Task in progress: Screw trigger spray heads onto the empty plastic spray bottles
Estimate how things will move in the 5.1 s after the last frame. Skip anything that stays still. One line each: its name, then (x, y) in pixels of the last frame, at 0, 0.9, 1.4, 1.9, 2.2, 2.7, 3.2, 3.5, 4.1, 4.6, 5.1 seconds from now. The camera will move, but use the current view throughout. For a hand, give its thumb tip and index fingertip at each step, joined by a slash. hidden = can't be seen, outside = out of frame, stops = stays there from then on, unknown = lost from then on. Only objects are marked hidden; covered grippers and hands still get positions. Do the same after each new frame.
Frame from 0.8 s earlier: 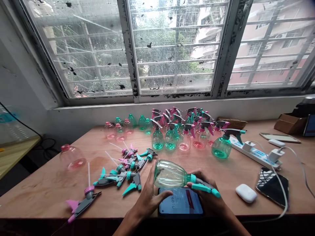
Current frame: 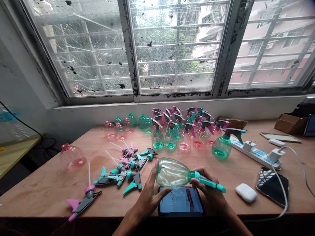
teal and grey trigger spray head: (208, 182) (201, 186) (200, 187) (203, 187) (209, 182) (208, 185) (206, 191) (208, 191) (208, 191) (207, 191) (205, 188)
right hand: (191, 179)/(193, 178) (188, 182)/(188, 176) (187, 184)/(187, 178) (188, 184)/(188, 179) (192, 180)/(194, 179) (191, 182)/(194, 181) (191, 185)/(192, 181) (192, 186)/(192, 181) (191, 185)/(192, 182) stops

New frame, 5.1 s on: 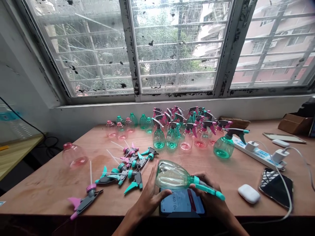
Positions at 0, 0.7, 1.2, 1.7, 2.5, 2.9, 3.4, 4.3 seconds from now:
teal and grey trigger spray head: (207, 187) (207, 183) stops

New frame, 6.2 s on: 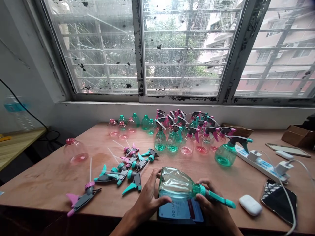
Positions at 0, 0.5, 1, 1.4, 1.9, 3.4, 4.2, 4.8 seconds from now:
green plastic bottle: (177, 184) (179, 182) (178, 182) (179, 181) (179, 179) (177, 182) (175, 189) (175, 193)
teal and grey trigger spray head: (215, 196) (216, 192) (214, 192) (215, 191) (215, 189) (212, 195) (213, 205) (210, 190)
left hand: (172, 202)/(165, 170) (173, 199)/(164, 166) (169, 194)/(163, 165) (171, 198)/(164, 165) (171, 194)/(165, 167) (172, 200)/(164, 168) (176, 216)/(167, 178) (169, 206)/(176, 199)
right hand: (195, 193)/(198, 188) (199, 188)/(199, 187) (196, 191)/(197, 189) (199, 188)/(199, 191) (200, 186)/(200, 193) (194, 190)/(198, 198) (194, 198)/(195, 204) (198, 185)/(204, 200)

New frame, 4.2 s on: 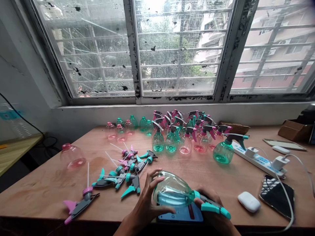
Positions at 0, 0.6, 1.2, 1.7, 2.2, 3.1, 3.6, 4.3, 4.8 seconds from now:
green plastic bottle: (173, 190) (174, 194) (205, 158) (212, 154) stops
teal and grey trigger spray head: (211, 205) (208, 189) (228, 147) (214, 135) stops
pink plastic bottle: (73, 157) (73, 157) (73, 157) (73, 157) (73, 157) (105, 163) (94, 168) (126, 172) (150, 168)
pink and grey trigger spray head: (127, 163) (127, 163) (127, 163) (127, 163) (127, 163) (130, 159) (132, 156) (173, 162) (206, 176)
left hand: (174, 217)/(164, 179) (168, 207)/(174, 200) (170, 193)/(159, 166) (169, 192)/(165, 168) (120, 161)/(107, 149) (116, 171)/(93, 156) (91, 167)/(90, 160) (133, 181)/(120, 160) (154, 179)/(150, 156)
right hand: (192, 198)/(193, 204) (196, 185)/(203, 199) (218, 151)/(233, 165) (209, 138)/(222, 148) (219, 138)/(232, 140) (130, 156)/(130, 152) (131, 154)/(132, 150) (174, 164)/(167, 163) (210, 182)/(196, 180)

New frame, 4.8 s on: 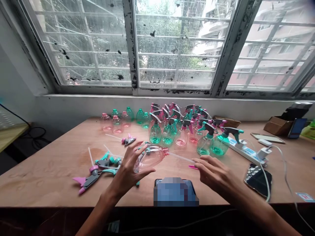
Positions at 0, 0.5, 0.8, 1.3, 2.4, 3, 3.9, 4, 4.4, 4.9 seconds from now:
pink plastic bottle: (149, 158) (169, 160) (172, 162) (175, 165) (171, 170) stops
pink and grey trigger spray head: (202, 164) (208, 161) (200, 165) (203, 173) (198, 176) stops
left hand: (153, 168)/(149, 146) (174, 180)/(160, 143) (178, 177)/(164, 148) (167, 174)/(165, 155) (168, 181)/(158, 156) (171, 188)/(155, 155) (169, 183)/(156, 155) (170, 185)/(156, 154) (172, 189)/(157, 155) (169, 185)/(158, 156)
right hand: (204, 170)/(192, 168) (206, 166)/(206, 147) (194, 168)/(194, 160) (192, 176)/(195, 172) (188, 178)/(189, 171) (187, 180)/(187, 173) stops

